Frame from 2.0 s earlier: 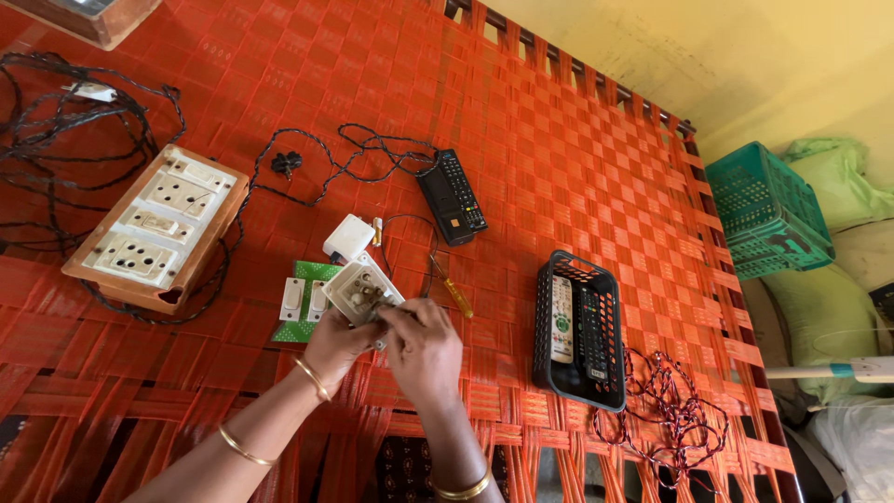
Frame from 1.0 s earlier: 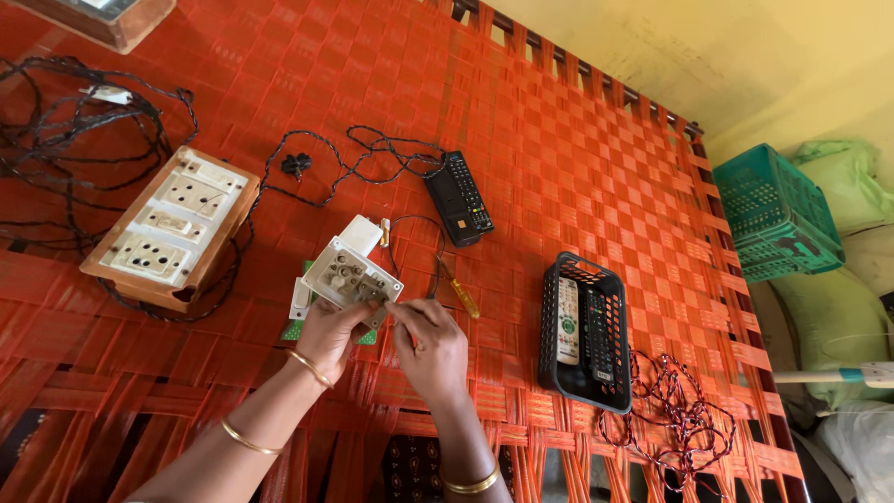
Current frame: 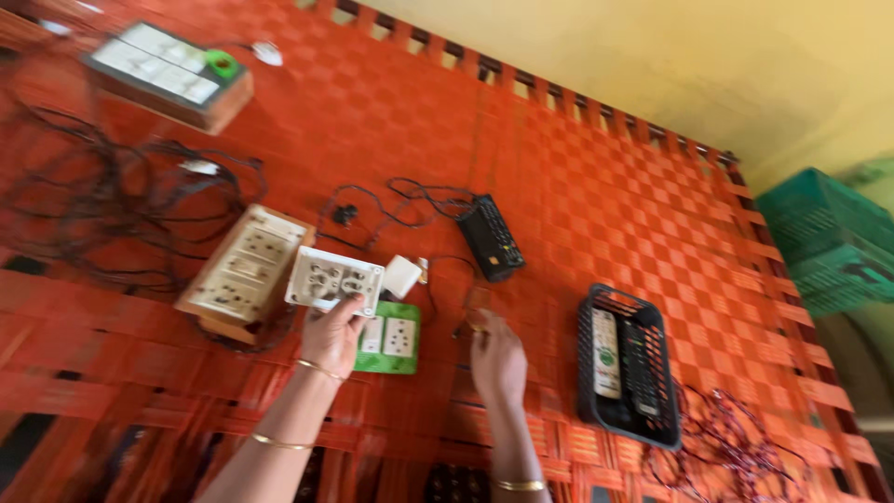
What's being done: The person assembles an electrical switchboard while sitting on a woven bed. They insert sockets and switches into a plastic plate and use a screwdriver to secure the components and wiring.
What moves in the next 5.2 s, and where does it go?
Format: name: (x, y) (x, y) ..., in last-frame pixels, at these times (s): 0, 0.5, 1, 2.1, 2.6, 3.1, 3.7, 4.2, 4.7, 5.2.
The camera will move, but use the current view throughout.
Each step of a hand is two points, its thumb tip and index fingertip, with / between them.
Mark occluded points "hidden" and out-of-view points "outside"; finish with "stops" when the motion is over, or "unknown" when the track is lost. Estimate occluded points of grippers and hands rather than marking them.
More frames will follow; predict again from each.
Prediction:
white socket and switch plate: (335, 282) (342, 283) (359, 290) (371, 295) (376, 294) stops
yellow-handled screwdriver: (478, 327) (427, 336) (456, 323) (444, 322) stops
left hand: (359, 299)/(343, 282) (362, 300)/(352, 284) (378, 312)/(372, 297) (390, 315)/(384, 292) (395, 313)/(390, 295) (394, 314)/(388, 293) (395, 316)/(390, 294) stops
right hand: (480, 334)/(486, 311) (423, 350)/(424, 321) (445, 334)/(446, 313) (441, 340)/(439, 322) (441, 341)/(439, 324) (439, 342)/(436, 324) (439, 343)/(437, 325) (436, 335)/(440, 333) (434, 339)/(439, 334) (428, 338)/(439, 336)

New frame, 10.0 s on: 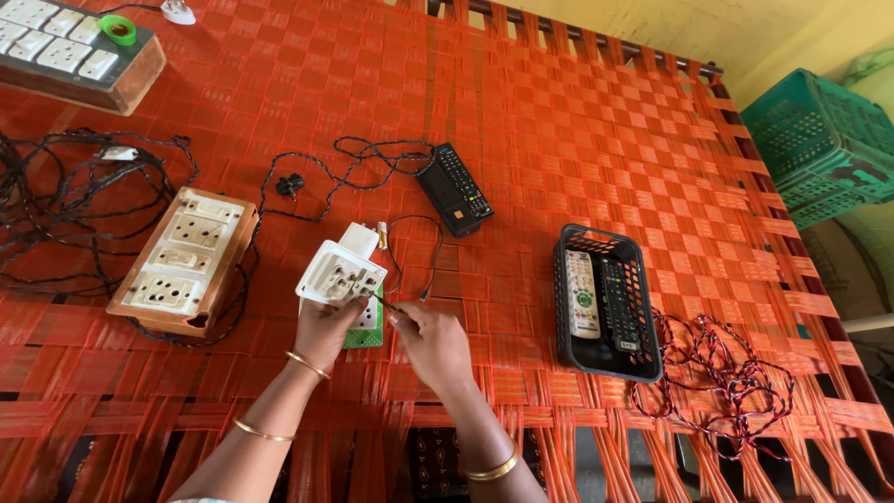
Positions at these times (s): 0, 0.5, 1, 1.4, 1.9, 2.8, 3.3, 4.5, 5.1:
white socket and switch plate: (341, 277) (321, 274) (326, 276) (326, 276) (330, 278) (329, 276) (313, 274) (327, 276) (328, 274)
left hand: (364, 300)/(361, 287) (343, 292)/(333, 276) (349, 296)/(342, 280) (350, 295)/(343, 278) (355, 298)/(348, 279) (353, 299)/(344, 278) (335, 291)/(327, 276) (348, 298)/(341, 277) (352, 299)/(341, 274)

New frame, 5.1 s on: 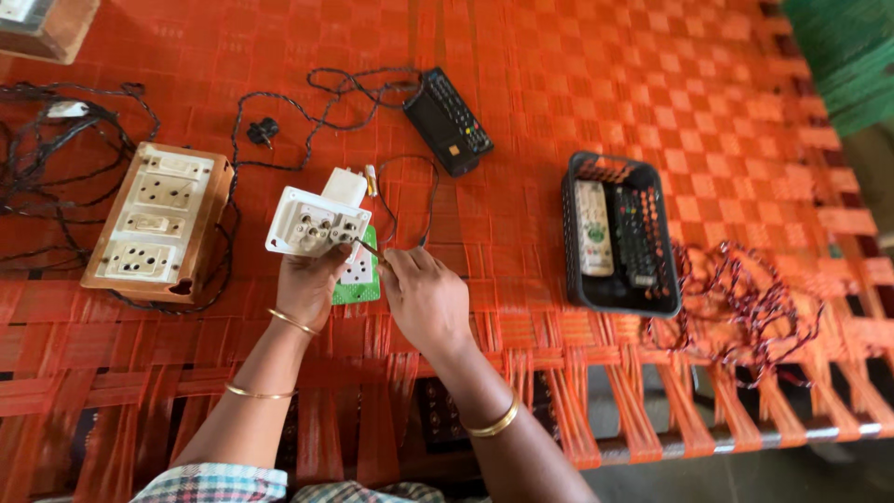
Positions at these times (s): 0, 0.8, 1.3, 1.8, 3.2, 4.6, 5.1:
white socket and switch plate: (319, 225) (315, 229) (313, 231) (318, 232) (328, 230) (336, 231) (337, 229)
left hand: (346, 250)/(332, 224) (342, 249)/(334, 228) (342, 249)/(333, 230) (345, 250)/(338, 233) (352, 254)/(344, 231) (363, 254)/(359, 243) (361, 252)/(358, 242)
right hand: (383, 267)/(390, 259) (389, 268)/(387, 253) (400, 272)/(394, 256) (402, 279)/(393, 256) (395, 278)/(398, 253) (402, 265)/(401, 252) (391, 262)/(409, 265)

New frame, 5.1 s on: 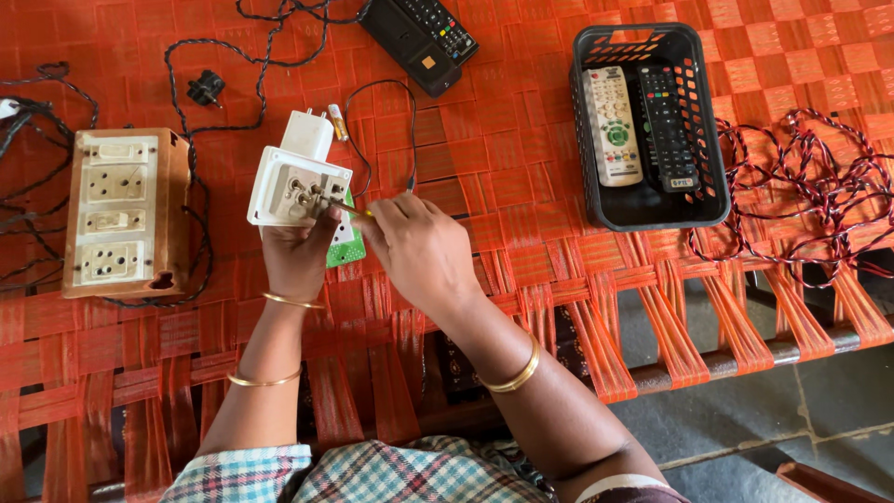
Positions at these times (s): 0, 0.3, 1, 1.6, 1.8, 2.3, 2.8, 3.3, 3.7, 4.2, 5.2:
right hand: (358, 218)/(379, 218) (369, 221)/(371, 208) (360, 217)/(371, 192) (367, 216)/(375, 192) (366, 214)/(376, 199) (357, 223)/(367, 200) (364, 216)/(395, 222) (355, 235)/(364, 203) stops

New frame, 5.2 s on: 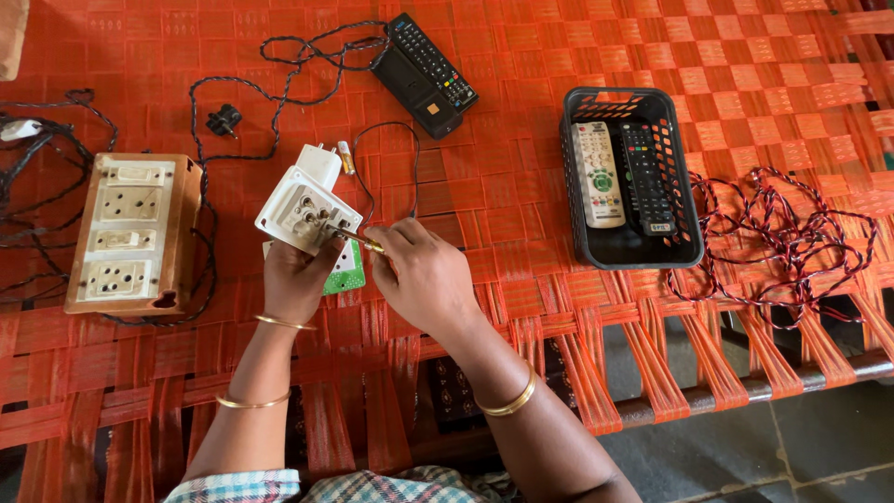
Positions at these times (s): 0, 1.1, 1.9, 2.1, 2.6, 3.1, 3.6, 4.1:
left hand: (337, 243)/(335, 231) (343, 238)/(344, 228) (334, 233)/(332, 222) (331, 239)/(321, 217) (333, 236)/(320, 212) (334, 236)/(322, 213) (335, 237)/(327, 216) (333, 236)/(327, 219)
right hand: (379, 254)/(371, 233) (361, 251)/(370, 241) (362, 251)/(356, 221) (368, 247)/(362, 226) (365, 250)/(359, 233) (363, 251)/(354, 238) (361, 251)/(352, 238) (360, 246)/(357, 229)

